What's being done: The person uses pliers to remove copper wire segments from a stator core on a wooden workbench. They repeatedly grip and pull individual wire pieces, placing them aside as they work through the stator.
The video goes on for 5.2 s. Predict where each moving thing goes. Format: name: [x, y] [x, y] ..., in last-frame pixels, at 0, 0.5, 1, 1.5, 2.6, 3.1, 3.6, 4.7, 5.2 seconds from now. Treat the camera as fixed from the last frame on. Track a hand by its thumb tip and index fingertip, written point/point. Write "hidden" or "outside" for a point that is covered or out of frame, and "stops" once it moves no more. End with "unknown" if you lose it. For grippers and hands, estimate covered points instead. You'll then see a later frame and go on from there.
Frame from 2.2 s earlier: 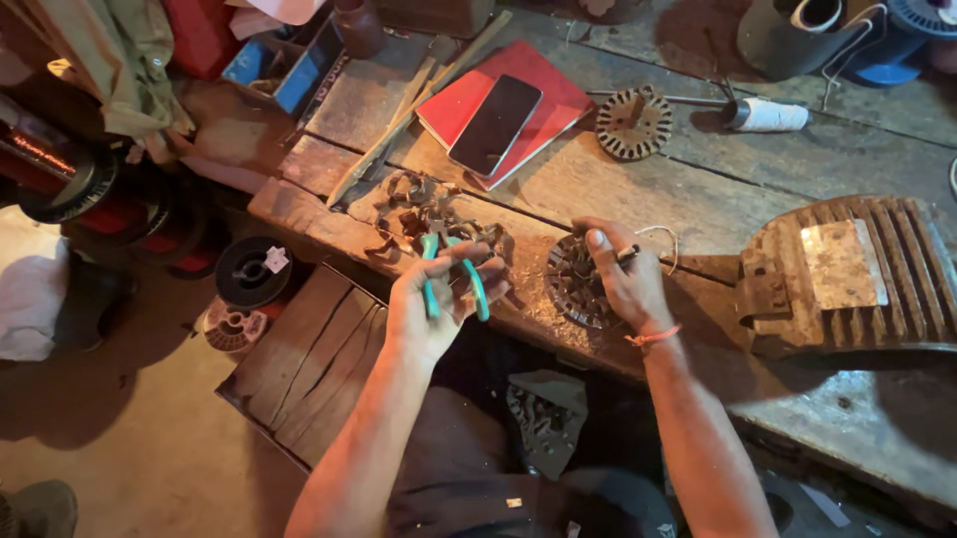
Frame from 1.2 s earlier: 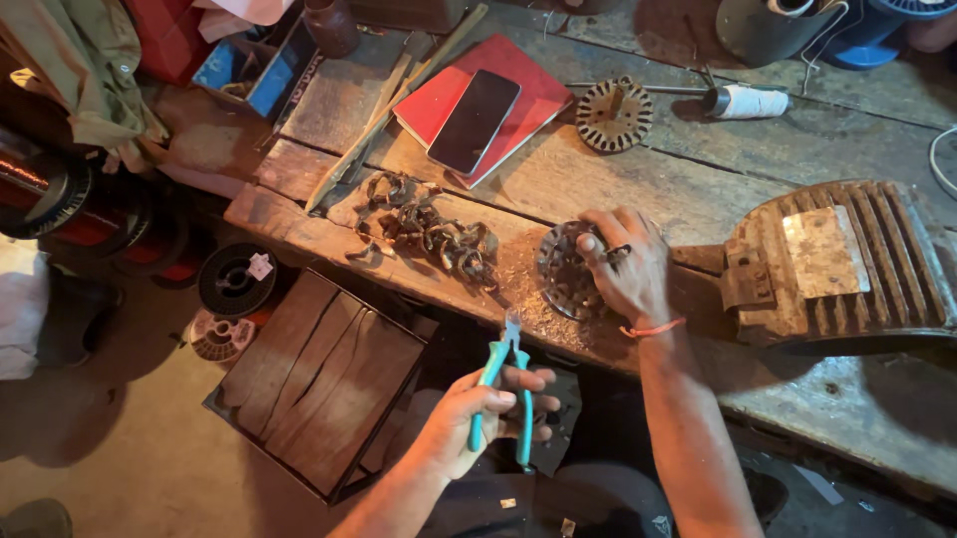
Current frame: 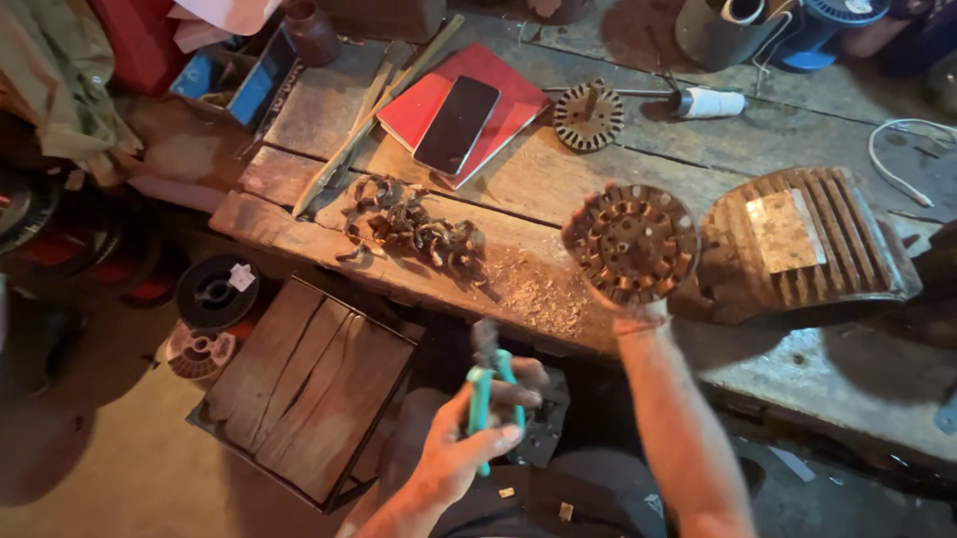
teal-handled cutting pliers: [490, 386] [503, 336] [570, 424] [606, 364] [591, 375] [589, 378] [559, 369] [574, 367] [557, 376]
round stator core with copper wire remnants: [632, 245] [639, 294] [626, 281] [612, 241] [631, 255] [627, 250] [620, 264] [627, 258] [609, 266]
left hand: [513, 432]/[530, 397] [526, 351]/[536, 337] [570, 479]/[596, 448] [581, 406]/[634, 389] [562, 364]/[605, 390] [586, 389]/[588, 408] [551, 360]/[565, 389] [592, 376]/[587, 399] [561, 359]/[576, 388]
right hand: [673, 209]/[626, 184] [657, 259]/[631, 226] [655, 257]/[618, 221] [671, 308]/[625, 272] [677, 341]/[619, 298] [653, 215]/[596, 170] [643, 235]/[585, 214] [659, 258]/[605, 208] [627, 239]/[568, 221]

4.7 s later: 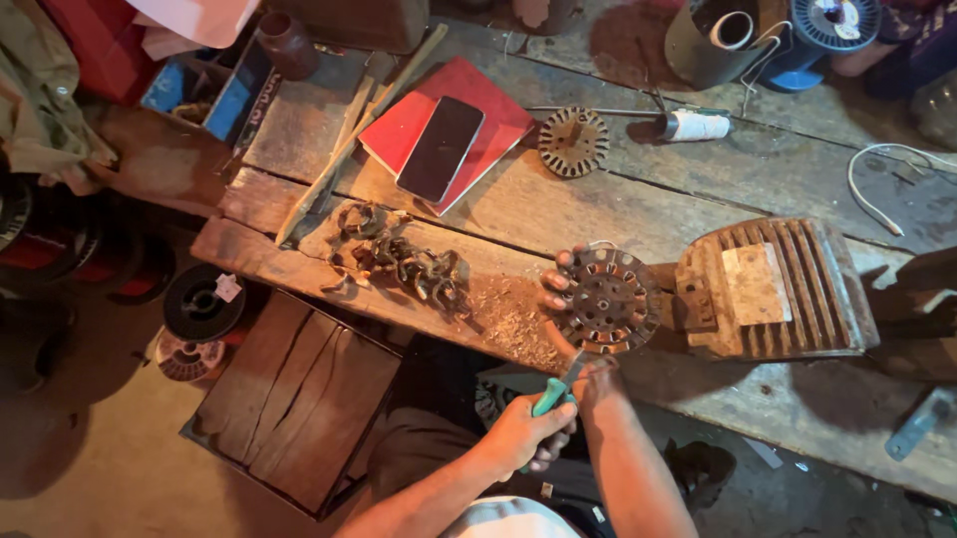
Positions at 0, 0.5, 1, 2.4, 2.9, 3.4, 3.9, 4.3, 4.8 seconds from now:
teal-handled cutting pliers: [553, 396] [537, 408] [542, 407] [536, 406] [544, 403] [524, 406] [526, 407] [551, 392] [519, 403]
round stator core with copper wire remnants: [604, 300] [587, 307] [595, 307] [590, 304] [587, 299] [574, 313] [558, 325] [594, 295] [575, 314]
left hand: [571, 406]/[566, 427] [541, 393]/[555, 418] [557, 411]/[554, 439] [546, 389]/[559, 424] [564, 408]/[563, 432] [543, 394]/[548, 427] [549, 421]/[534, 436] [572, 405]/[565, 417] [537, 411]/[534, 419]
right hand: [635, 301]/[584, 249] [605, 280]/[548, 261] [609, 277]/[563, 258] [602, 273]/[551, 258] [604, 269]/[550, 254] [586, 275]/[526, 277] [578, 279]/[520, 289] [607, 265]/[559, 254] [591, 276]/[530, 275]

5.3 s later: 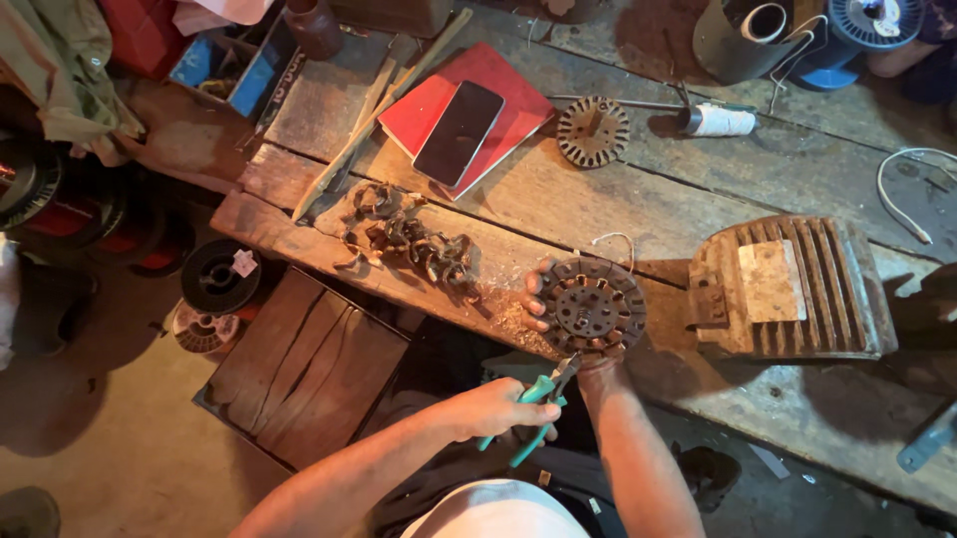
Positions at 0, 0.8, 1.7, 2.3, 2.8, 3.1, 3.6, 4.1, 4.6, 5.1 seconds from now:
teal-handled cutting pliers: [537, 400] [538, 368] [526, 385] [585, 410] [555, 396] [541, 396] [543, 392] [550, 392] [534, 394] [532, 402]
round stator core with copper wire remnants: [592, 305] [597, 291] [612, 293] [607, 292] [606, 302] [599, 304] [608, 309] [610, 298] [593, 307] [591, 307]
left hand: [554, 410]/[550, 424] [548, 377]/[517, 346] [549, 415]/[553, 397] [577, 413]/[605, 429] [554, 401]/[551, 421] [541, 396]/[551, 402] [556, 413]/[540, 430] [563, 401]/[561, 414] [544, 400]/[554, 433] [538, 392]/[558, 425]
right hand: [621, 263]/[548, 267] [617, 255]/[571, 240] [631, 252]/[593, 249] [606, 352]/[592, 386] [625, 261]/[576, 228] [615, 263]/[557, 256] [620, 272]/[575, 258] [629, 269]/[579, 248] [610, 271]/[548, 266] [605, 272]/[543, 267]

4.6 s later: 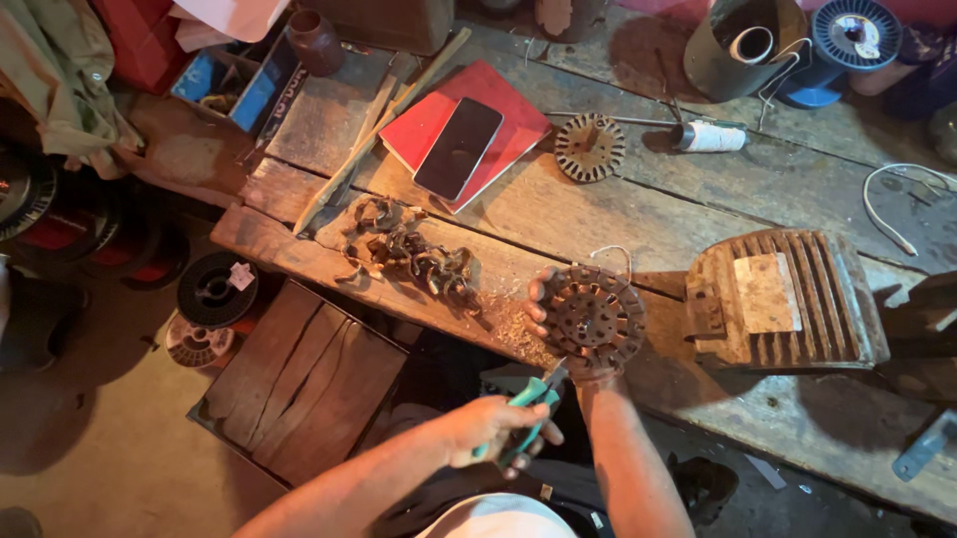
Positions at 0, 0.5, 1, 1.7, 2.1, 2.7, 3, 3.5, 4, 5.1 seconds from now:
teal-handled cutting pliers: [532, 403] [531, 411] [538, 398] [523, 396] [546, 397] [541, 395] [546, 401] [545, 400] [542, 401] [513, 389]
round stator core with copper wire remnants: [592, 317] [590, 317] [602, 316] [588, 316] [598, 315] [598, 317] [605, 324] [609, 315] [599, 318] [605, 299]
left hand: [542, 409]/[552, 443] [537, 401]/[556, 435] [558, 408]/[556, 411] [537, 393]/[534, 421] [560, 410]/[554, 431] [554, 405]/[540, 430] [562, 413]/[553, 424] [556, 417]/[554, 417] [553, 413]/[547, 425] [527, 399]/[530, 398]
right hand: [608, 282]/[548, 276] [604, 283]/[544, 278] [618, 283]/[571, 265] [612, 282]/[550, 279] [611, 277]/[555, 272] [614, 286]/[561, 268] [608, 283]/[568, 275] [622, 281]/[578, 261] [623, 286]/[561, 271] [615, 273]/[577, 252]

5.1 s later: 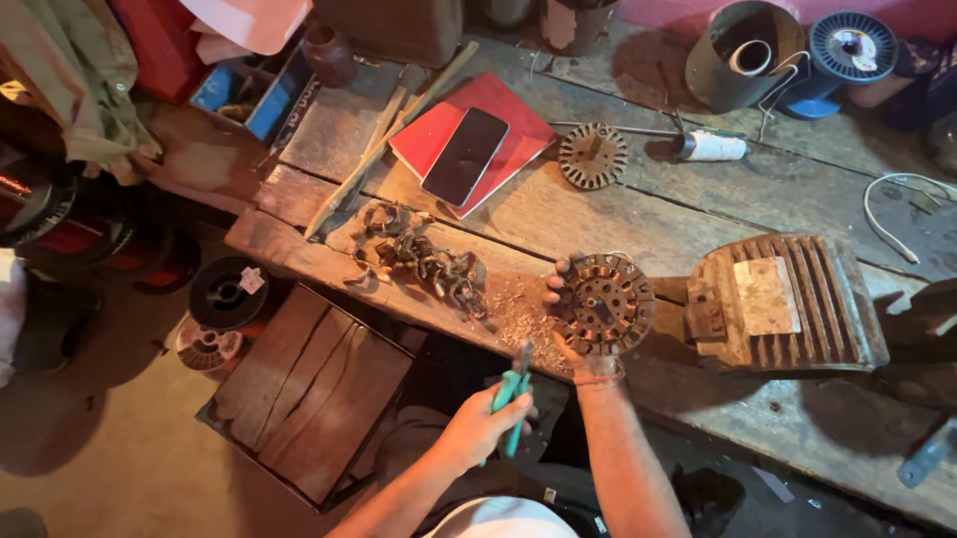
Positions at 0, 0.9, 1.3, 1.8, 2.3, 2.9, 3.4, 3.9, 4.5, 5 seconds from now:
teal-handled cutting pliers: [513, 392] [571, 442] [560, 430] [551, 442] [551, 445] [553, 457] [551, 416] [557, 425] [555, 429] [561, 424]
round stator core with copper wire remnants: [604, 303] [619, 328] [609, 328] [618, 338] [626, 343] [627, 349] [620, 344] [610, 316] [616, 328] [614, 325]
left hand: [527, 401]/[530, 401] [570, 424]/[598, 453] [571, 443]/[573, 449] [542, 440]/[585, 453] [547, 447]/[585, 462] [534, 429]/[593, 472] [563, 437]/[561, 437] [566, 420]/[591, 427] [562, 434]/[585, 445] [574, 424]/[588, 425]
right hand: [613, 277]/[576, 257] [621, 299]/[586, 273] [608, 293]/[575, 271] [617, 298]/[595, 287] [619, 312]/[604, 300] [617, 314]/[606, 308] [633, 323]/[589, 295] [633, 297]/[602, 256] [635, 298]/[588, 269] [638, 303]/[602, 268]

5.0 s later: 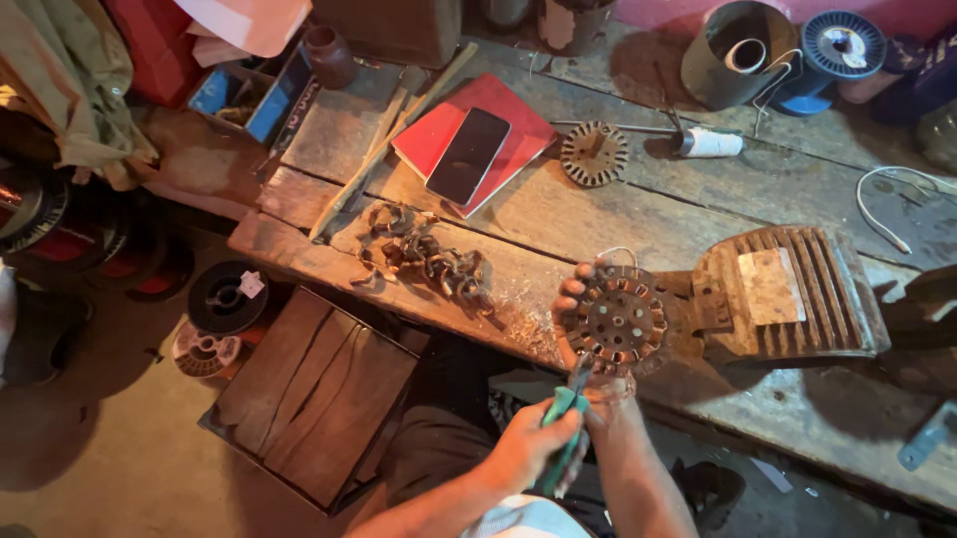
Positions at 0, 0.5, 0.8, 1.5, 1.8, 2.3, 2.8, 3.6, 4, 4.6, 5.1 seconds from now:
teal-handled cutting pliers: [565, 415] [532, 362] [513, 347] [510, 359] [542, 388] [539, 390] [541, 389] [537, 383] [531, 370] [543, 382] [540, 382]
round stator core with copper wire remnants: [616, 317] [615, 292] [600, 288] [600, 269] [587, 277] [586, 281] [585, 282] [583, 280] [581, 292] stops
left hand: [579, 415]/[592, 416] [545, 369]/[516, 342] [524, 358]/[500, 355] [519, 377]/[530, 371] [540, 406]/[569, 386] [534, 397]/[567, 385] [533, 383]/[569, 383] [532, 373]/[547, 400] [525, 359]/[542, 385] [544, 395]/[568, 388] [539, 379]/[563, 389]
right hand: [639, 294]/[603, 260] [654, 275]/[609, 249] [644, 267]/[611, 253] [621, 257]/[634, 239] [599, 264]/[621, 238] [599, 268]/[617, 243] [600, 271]/[618, 245] [618, 272]/[619, 233] [605, 262]/[590, 235] [592, 250]/[572, 243] [584, 255]/[566, 247]

